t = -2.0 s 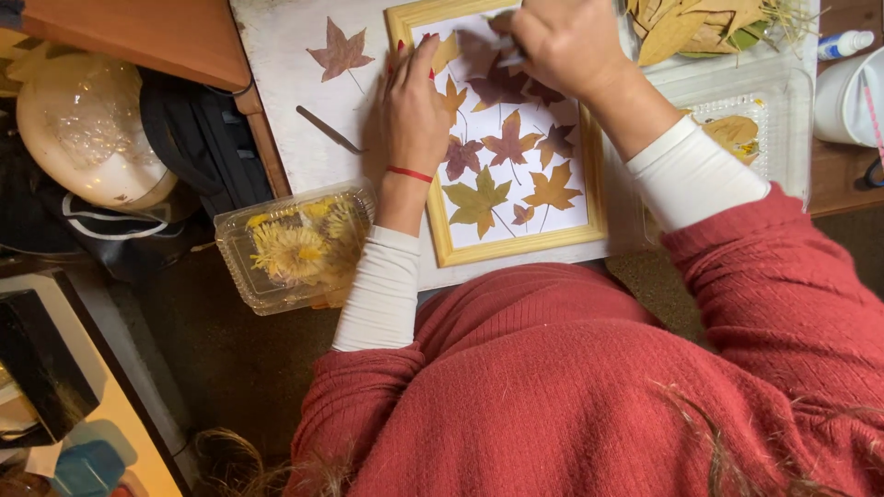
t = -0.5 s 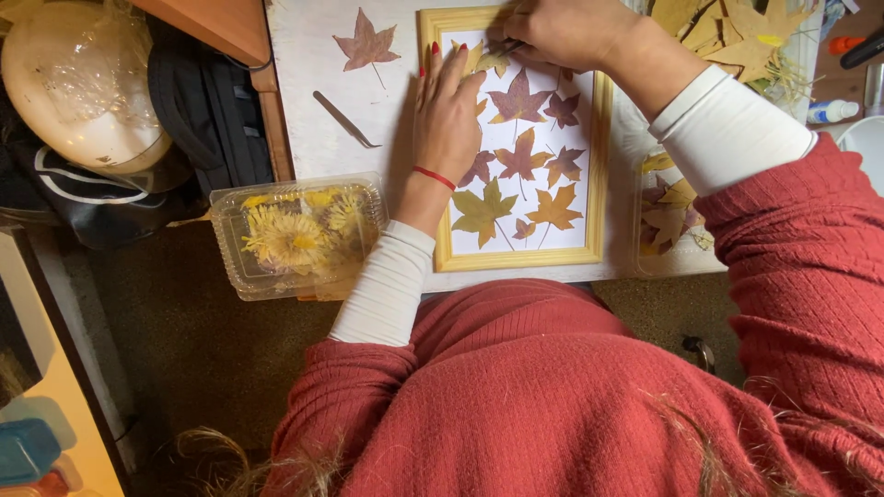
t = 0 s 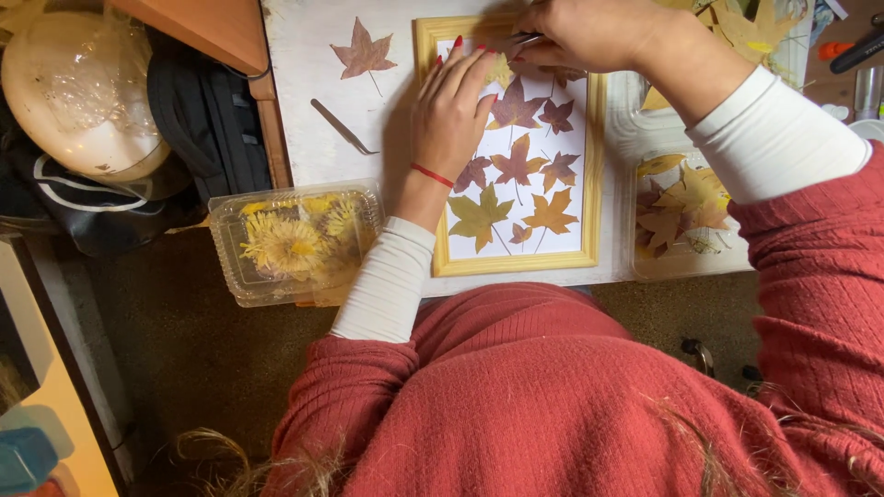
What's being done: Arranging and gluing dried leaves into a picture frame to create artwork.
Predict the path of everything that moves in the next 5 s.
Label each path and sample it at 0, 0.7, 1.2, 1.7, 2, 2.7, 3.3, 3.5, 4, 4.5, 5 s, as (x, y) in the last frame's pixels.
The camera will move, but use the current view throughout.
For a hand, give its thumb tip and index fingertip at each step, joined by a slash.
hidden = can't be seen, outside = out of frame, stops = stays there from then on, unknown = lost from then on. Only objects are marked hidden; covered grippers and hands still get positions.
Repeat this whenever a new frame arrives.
blue and red thread snips: (526, 37) (536, 26) (570, 9) (541, 3) (538, 6) hidden hidden hidden (623, 10) (524, 115) (526, 120)
small olive-yellow maple leaf: (500, 69) (502, 68) (500, 61) (492, 52) stops
left hand: (490, 93)/(488, 55) (489, 77)/(492, 64) (491, 74)/(489, 68) (449, 67)/(447, 46) (486, 99)/(493, 56) (484, 102)/(495, 63) (490, 108)/(496, 72) (485, 114)/(485, 77) (451, 265)/(461, 246) (455, 267)/(452, 243) (460, 263)/(456, 237)
right hand: (527, 63)/(532, 44) (527, 57)/(552, 48) (528, 34)/(528, 29) (515, 25)/(522, 25) (512, 28)/(526, 26) (509, 27)/(516, 24) (541, 17)/(549, 16) (553, 15)/(561, 11) (604, 16)/(600, 18) (535, 124)/(522, 100) (533, 128)/(520, 104)

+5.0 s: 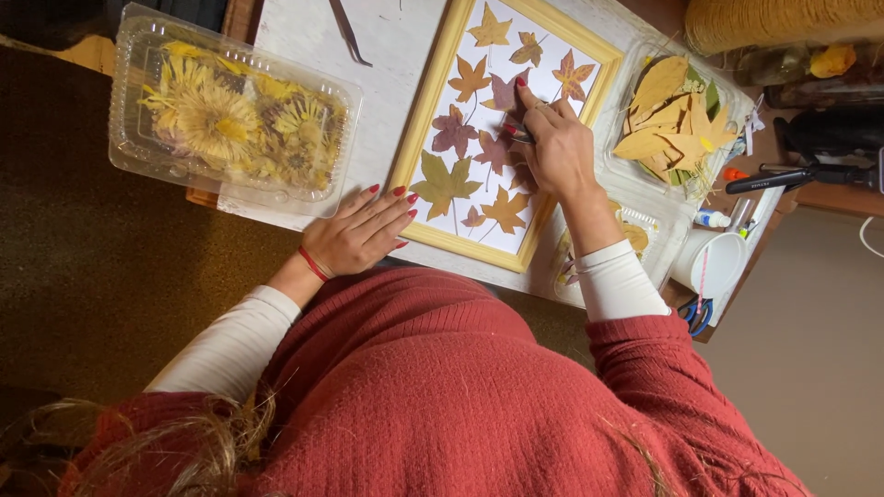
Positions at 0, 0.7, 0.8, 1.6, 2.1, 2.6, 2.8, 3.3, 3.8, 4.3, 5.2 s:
blue and red thread snips: (521, 134) (548, 136) (553, 144) (514, 273) (535, 125) (535, 129) (537, 129) (536, 126) (527, 176) (533, 178) (502, 182)
left hand: (401, 238)/(410, 211) (403, 240)/(411, 213) (400, 239)/(409, 212) (360, 216)/(374, 184) (380, 239)/(382, 190) (389, 251)/(385, 196) (389, 253)/(385, 198) (392, 255)/(388, 199) (393, 255)/(390, 200) (393, 252)/(389, 200) (494, 146)/(547, 122)
right hand: (521, 144)/(525, 117) (546, 134)/(550, 123) (551, 142)/(555, 135) (509, 247)/(526, 257) (537, 135)/(544, 133) (535, 133)/(543, 126) (540, 134)/(543, 124) (537, 134)/(540, 118) (530, 178)/(532, 163) (536, 184)/(539, 167) (500, 194)/(512, 191)

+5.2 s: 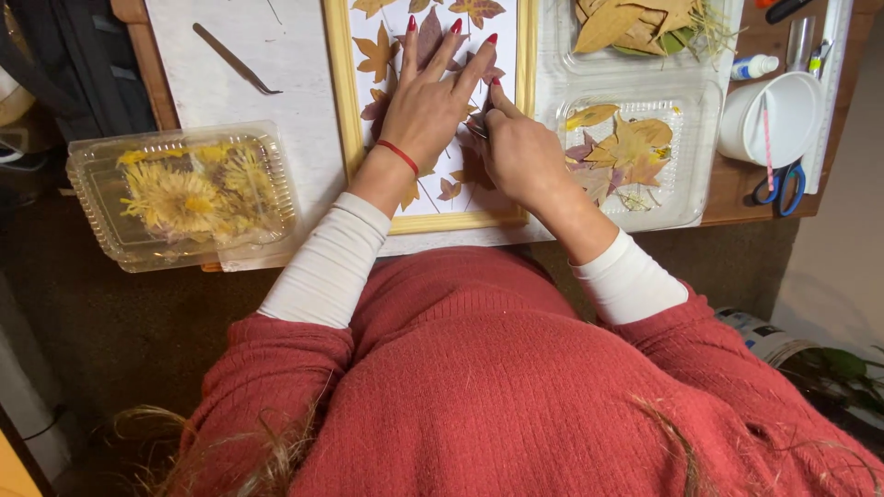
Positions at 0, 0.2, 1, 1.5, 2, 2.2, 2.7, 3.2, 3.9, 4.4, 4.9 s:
blue and red thread snips: (477, 126) (478, 121) (487, 123) (485, 118) (488, 114) (542, 131) (629, 180) (665, 187) (447, 105) (242, 312) (193, 332)
clear plastic clamshell box of dried yellow flowers: (185, 196) (185, 196) (185, 196) (185, 196) (185, 196) (185, 196) (185, 196) (185, 196) (185, 196) (185, 196) (94, 280)
left hand: (451, 92)/(490, 39) (458, 93)/(490, 40) (459, 103)/(490, 59) (456, 104)/(490, 57) (454, 103)/(492, 53) (408, 110)/(447, 52) (272, 237)/(231, 205) (271, 279)/(201, 258) (187, 314)/(135, 304) (174, 306)/(181, 299) (203, 306)/(212, 290)
right hand: (477, 139)/(493, 128) (471, 134)/(493, 120) (491, 134)/(500, 116) (485, 128)/(497, 111) (494, 128)/(505, 109) (544, 146)/(556, 134) (630, 170)/(616, 150) (659, 167)/(639, 143) (430, 119)/(428, 114) (250, 307)/(214, 301) (207, 315)/(173, 316)

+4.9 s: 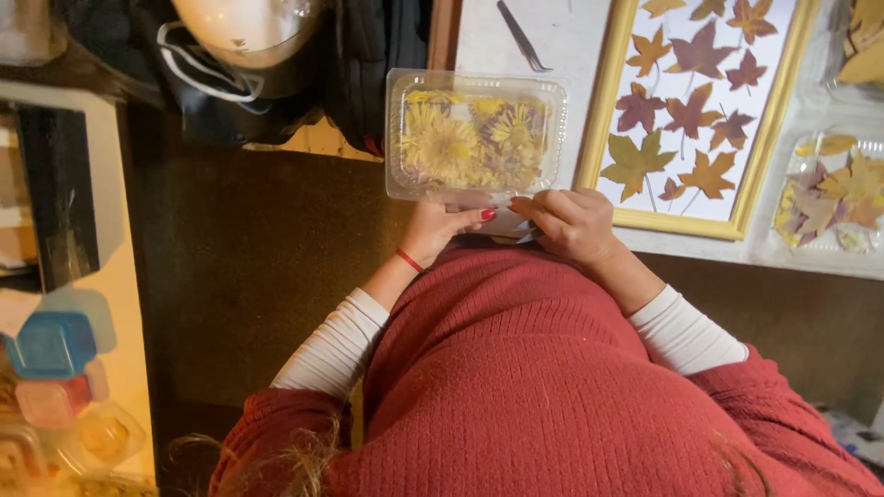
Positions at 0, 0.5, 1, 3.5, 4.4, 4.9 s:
blue and red thread snips: (517, 225) (503, 224) (509, 229) hidden hidden outside
clear plastic clamshell box of dried yellow flowers: (474, 138) (457, 143) (447, 145) (469, 162) (491, 153) (487, 153)
left hand: (478, 212)/(485, 200) (482, 208)/(488, 202) (487, 204)/(495, 199) (501, 239)/(504, 226) (403, 219)/(412, 207) (393, 199)/(401, 187)

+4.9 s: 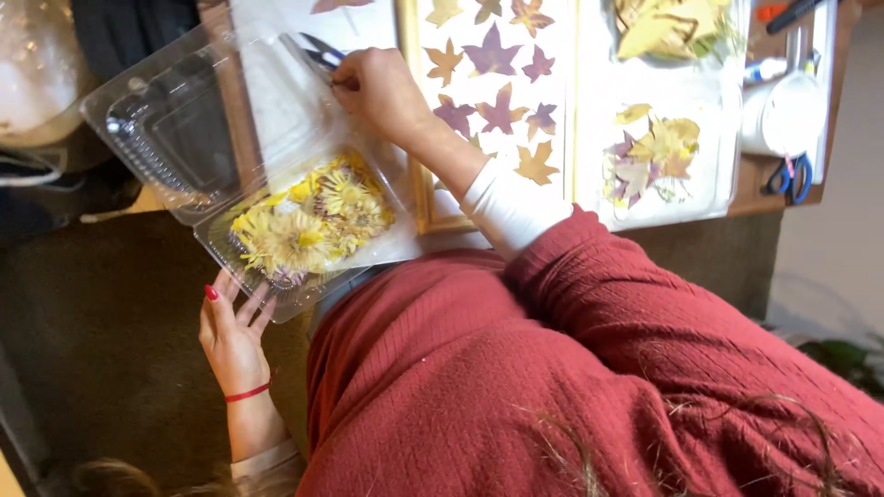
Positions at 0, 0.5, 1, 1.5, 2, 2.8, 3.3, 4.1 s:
blue and red thread snips: (323, 52) (346, 68) stops
curved metal tweezers: hidden hidden (607, 64) (471, 92) (378, 151) (361, 154) (358, 154) (381, 135)
left hand: (209, 292)/(226, 269) (220, 264)/(221, 245) (209, 278)/(216, 261) (232, 308)/(217, 303) (258, 307)/(247, 306) (270, 300)/(253, 293) (265, 293)/(252, 288) (265, 257)/(259, 246)
right hand: (344, 86)/(340, 74) (577, 56)/(576, 43) (576, 78)/(578, 80) (436, 134)/(440, 112) (350, 186)/(356, 174) (331, 191)/(338, 176) (328, 191)/(335, 177) (348, 180)/(354, 170)

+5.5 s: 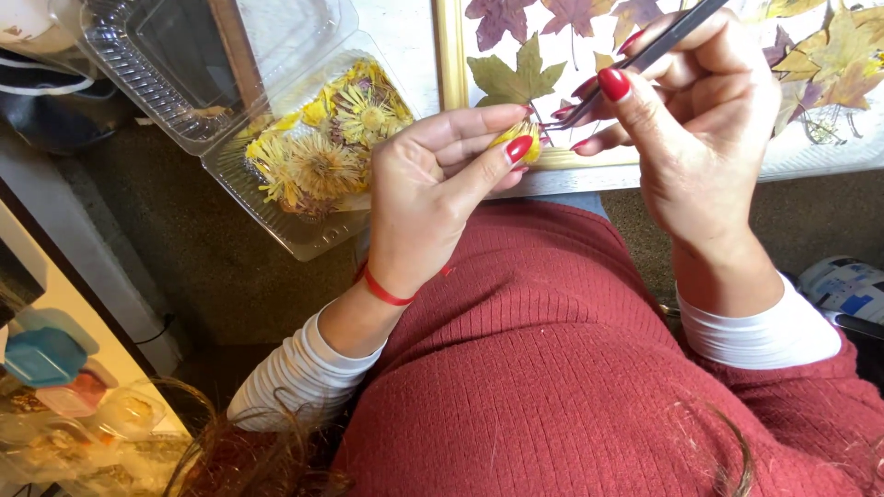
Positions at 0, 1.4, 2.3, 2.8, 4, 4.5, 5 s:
curved metal tweezers: (645, 58) outside outside outside (600, 40) (600, 40) (612, 39)
small yellow dried flower piece: (519, 144) (484, 127) (445, 129) (448, 129) (498, 140) (496, 138) (495, 128)
single yellow petal: hidden (585, 86) outside outside outside stops
left hand: (510, 147)/(518, 111) (474, 133)/(482, 104) (436, 135)/(440, 106) (436, 133)/(441, 104) (487, 146)/(489, 96) (484, 144)/(488, 97) (476, 134)/(484, 94)
right hand: (622, 75)/(643, 52) (671, 19)/(694, 7) outside outside (551, 96)/(585, 36) (547, 97)/(582, 47) (558, 92)/(594, 48)

